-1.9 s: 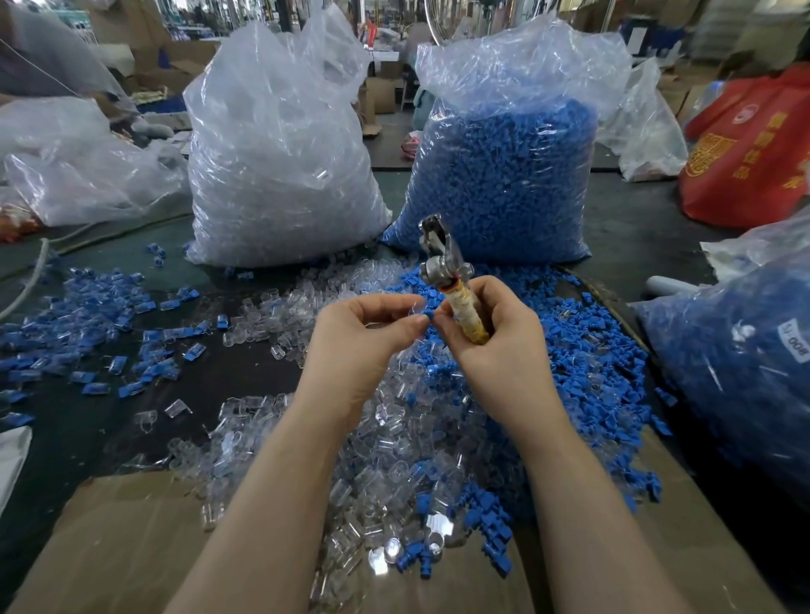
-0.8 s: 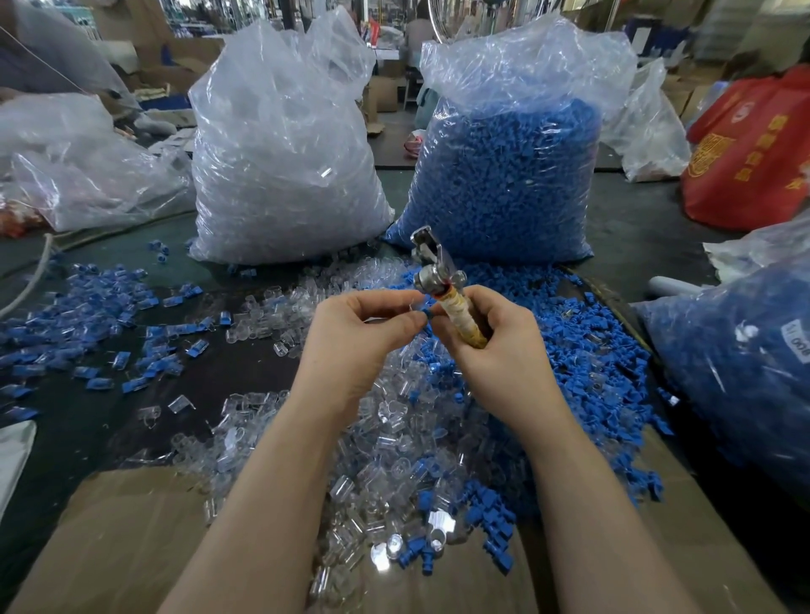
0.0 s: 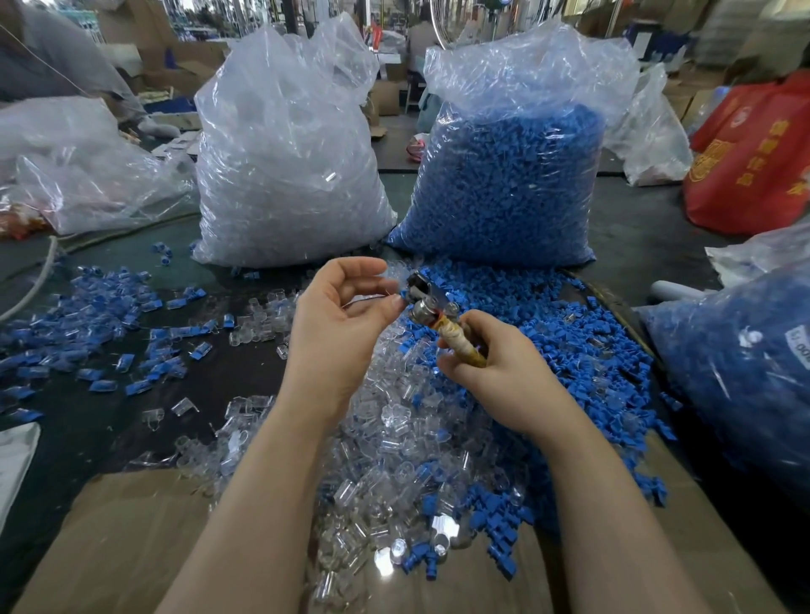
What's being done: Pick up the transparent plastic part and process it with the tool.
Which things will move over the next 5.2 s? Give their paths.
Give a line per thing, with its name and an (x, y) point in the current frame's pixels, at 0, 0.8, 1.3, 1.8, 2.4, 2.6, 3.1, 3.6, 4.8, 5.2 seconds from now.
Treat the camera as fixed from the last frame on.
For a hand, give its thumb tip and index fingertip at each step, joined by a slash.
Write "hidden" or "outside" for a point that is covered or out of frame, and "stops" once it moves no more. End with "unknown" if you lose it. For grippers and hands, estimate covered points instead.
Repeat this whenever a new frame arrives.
metal pliers with taped handle: (442, 323) (438, 329) (492, 324) (497, 340) (490, 340) (489, 339) (492, 336) (489, 286) (478, 282) (472, 284)
transparent plastic part: (401, 289) (401, 299) (243, 310) hidden hidden hidden hidden hidden hidden hidden
transparent plastic part: hidden hidden hidden hidden hidden hidden (340, 326) (409, 309) (428, 313) (430, 315)
small blue plastic part: (405, 292) (405, 304) (248, 310) hidden hidden hidden hidden hidden hidden hidden
left hand: (399, 302)/(387, 268) (402, 310)/(393, 274) (237, 307)/(246, 306) (237, 316)/(238, 304) (319, 363)/(312, 358) (322, 364)/(314, 360) (353, 338)/(333, 325) (412, 326)/(403, 310) (435, 330)/(433, 303) (432, 323)/(439, 304)
right hand: (437, 354)/(449, 351) (461, 370)/(449, 357) (513, 352)/(520, 351) (515, 366)/(527, 362) (510, 366)/(517, 360) (511, 367)/(519, 363) (510, 362)/(523, 356) (473, 319)/(469, 313) (448, 313)/(461, 314) (445, 316)/(459, 312)

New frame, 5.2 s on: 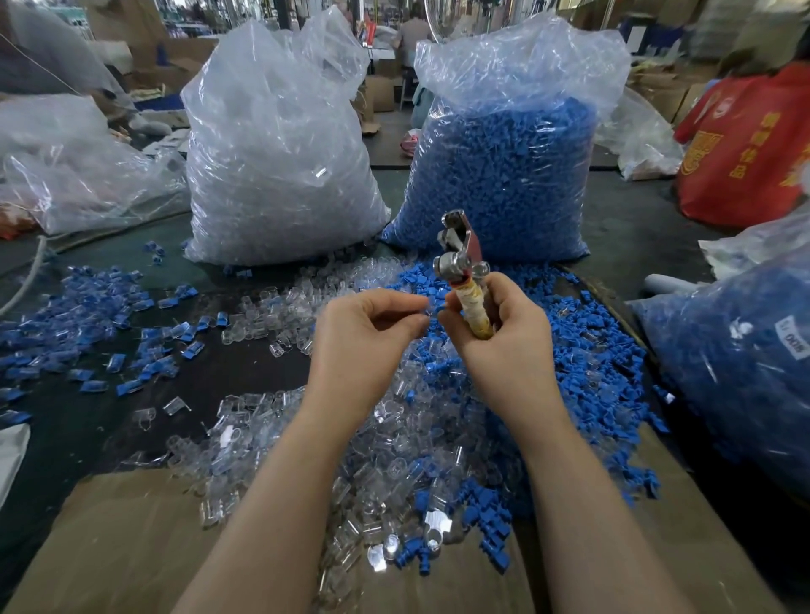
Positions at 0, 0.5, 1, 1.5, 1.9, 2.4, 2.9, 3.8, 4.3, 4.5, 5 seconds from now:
metal pliers with taped handle: (464, 279) (470, 276) (457, 280) (452, 284) (471, 283) (449, 311) (442, 322) (494, 313) (490, 330) (483, 334) (487, 322)
transparent plastic part: (423, 310) (426, 308) (427, 308) (424, 309) (403, 291) (396, 283) (403, 291) (232, 312) hidden hidden hidden
small blue plastic part: (438, 310) (436, 306) (433, 309) (430, 309) (407, 293) (401, 286) (408, 297) (237, 314) hidden hidden hidden
left hand: (424, 319)/(431, 299) (429, 321)/(430, 298) (429, 321)/(428, 301) (423, 318)/(425, 304) (415, 306)/(407, 284) (404, 294)/(394, 267) (400, 299)/(396, 265) (231, 314)/(243, 309) (242, 321)/(240, 306) (278, 351)/(283, 328) (297, 341)/(305, 333)
right hand: (437, 311)/(451, 307) (440, 309)/(453, 306) (435, 314)/(447, 310) (433, 315)/(441, 310) (448, 315)/(454, 321) (437, 344)/(445, 341) (451, 358)/(444, 353) (508, 342)/(515, 338) (504, 356)/(516, 349) (500, 359)/(510, 350) (507, 347)/(516, 350)

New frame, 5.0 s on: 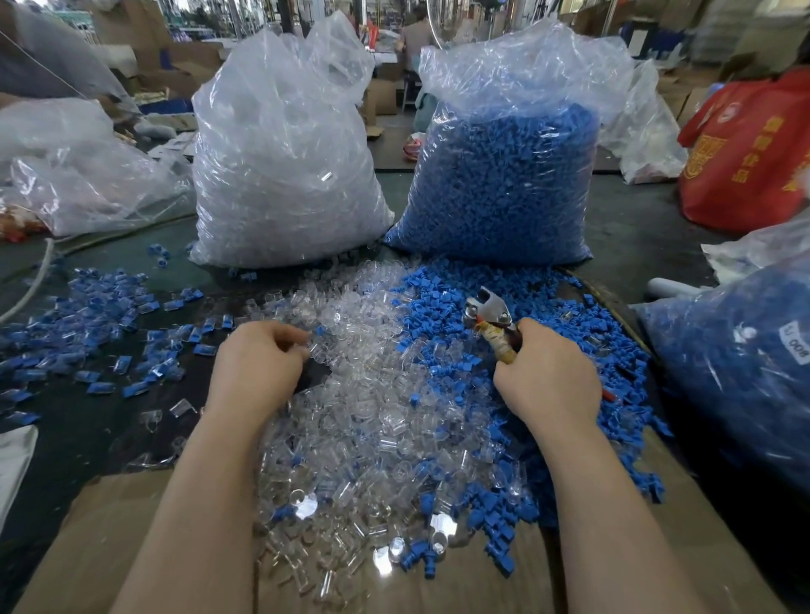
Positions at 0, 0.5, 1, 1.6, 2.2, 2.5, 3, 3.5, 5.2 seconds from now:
metal pliers with taped handle: (491, 325) (490, 293) (479, 288) (485, 282) (465, 290) (465, 289) (479, 283) (476, 286) (447, 325)
transparent plastic part: (308, 344) (412, 318) (421, 307) (425, 311) (429, 313) (431, 313) (433, 308) (418, 300) (412, 299)
small blue plastic part: hidden hidden (443, 323) (440, 318) (437, 312) (437, 313) (441, 306) (422, 301) (417, 300)
left hand: (302, 344)/(310, 336) (405, 330)/(408, 309) (437, 323)/(425, 307) (424, 325)/(425, 304) (428, 325)/(433, 303) (433, 323)/(436, 300) (441, 326)/(439, 302) (429, 313)/(424, 290) (417, 305)/(403, 273)
right hand: (511, 351)/(520, 353) (471, 322)/(469, 321) (446, 320)/(453, 322) (447, 316)/(446, 304) (442, 319)/(441, 312) (440, 318)/(443, 312) (444, 315)/(452, 301) (449, 307)/(450, 306) (460, 357)/(446, 347)

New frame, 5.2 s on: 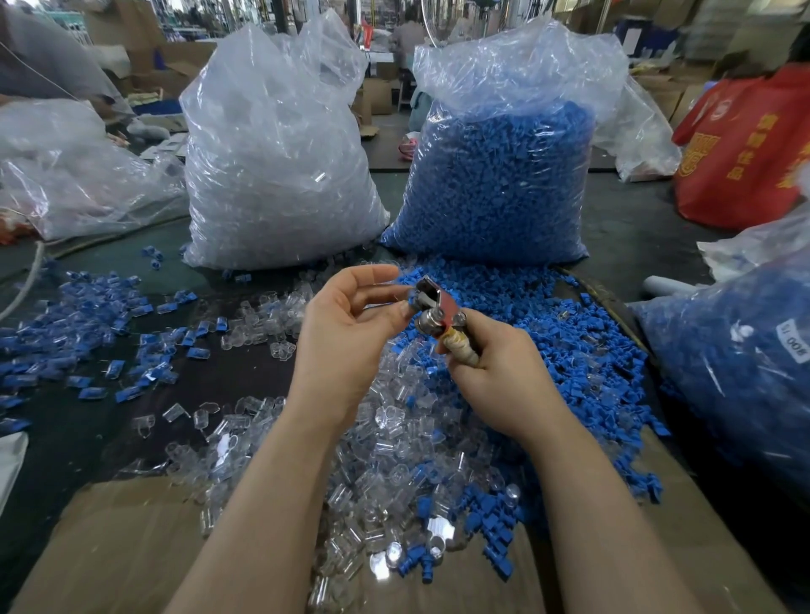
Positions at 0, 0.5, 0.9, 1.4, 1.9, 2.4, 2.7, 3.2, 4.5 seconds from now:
metal pliers with taped handle: (444, 327) (476, 314) (495, 319) (498, 333) (488, 342) (489, 342) (487, 339) (501, 290) (469, 292)
transparent plastic part: (408, 300) (242, 308) hidden hidden hidden hidden hidden hidden hidden
transparent plastic part: hidden hidden hidden hidden (340, 319) (370, 319) (380, 322) (403, 317) (423, 318)
small blue plastic part: (413, 301) (247, 309) hidden hidden hidden hidden hidden hidden hidden
left hand: (413, 306)/(398, 275) (244, 312)/(253, 308) unknown
right hand: (457, 358)/(443, 349) (476, 341)/(476, 333) (506, 344)/(510, 347) (507, 360)/(521, 350) (500, 369)/(511, 369) (499, 368)/(510, 365) (498, 363)/(512, 364) (479, 311)/(481, 317) (441, 313)/(443, 312)

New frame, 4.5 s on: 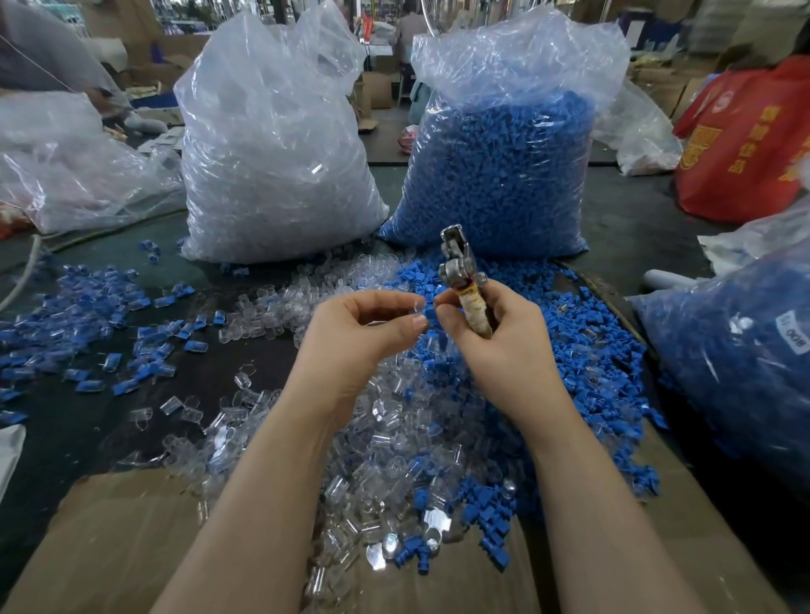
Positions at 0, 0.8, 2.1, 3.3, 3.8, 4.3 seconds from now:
metal pliers with taped handle: (466, 284) (467, 287) (458, 291) (442, 320) (464, 317) (501, 319)
transparent plastic part: (419, 310) (411, 295) (409, 294) (405, 291) (284, 282) hidden
small blue plastic part: (433, 308) (431, 305) (414, 298) (410, 296) (289, 286) hidden
left hand: (426, 325)/(424, 305) (417, 308)/(417, 287) (416, 312)/(411, 287) (407, 307)/(400, 279) (282, 284)/(293, 283) (168, 309)/(173, 300)
right hand: (437, 305)/(439, 304) (441, 309)/(440, 309) (432, 314)/(435, 312) (453, 350)/(438, 344) (468, 339)/(476, 332) (516, 341)/(524, 340)

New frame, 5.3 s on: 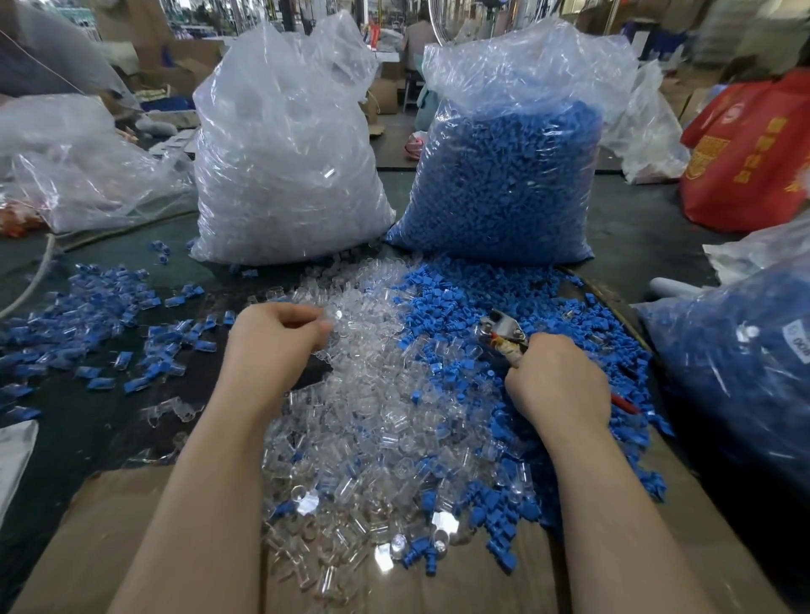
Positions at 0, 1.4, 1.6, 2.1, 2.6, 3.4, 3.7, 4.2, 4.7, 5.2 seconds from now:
metal pliers with taped handle: (505, 341) (531, 321) (522, 335) (506, 337) (506, 326) (478, 294) (490, 289) (497, 282) (481, 290) (472, 296)
transparent plastic part: (328, 318) (396, 317) (396, 319) (402, 322) (405, 325) (429, 313) (428, 308) stops
left hand: (327, 322)/(332, 320) (400, 326)/(396, 310) (400, 329)/(396, 313) (409, 333)/(402, 318) (412, 334)/(406, 319) (444, 328)/(436, 308) (438, 322)/(431, 301) (433, 315)/(444, 294) (427, 314)/(444, 292) (431, 312)/(441, 285)
right hand: (522, 364)/(527, 363) (547, 348)/(557, 340) (539, 362)/(545, 354) (518, 362)/(526, 362) (508, 346)/(525, 352) (439, 311)/(445, 313) (449, 305)/(452, 302) (452, 298)/(456, 291) (439, 302)/(449, 293) (438, 310)/(439, 300)

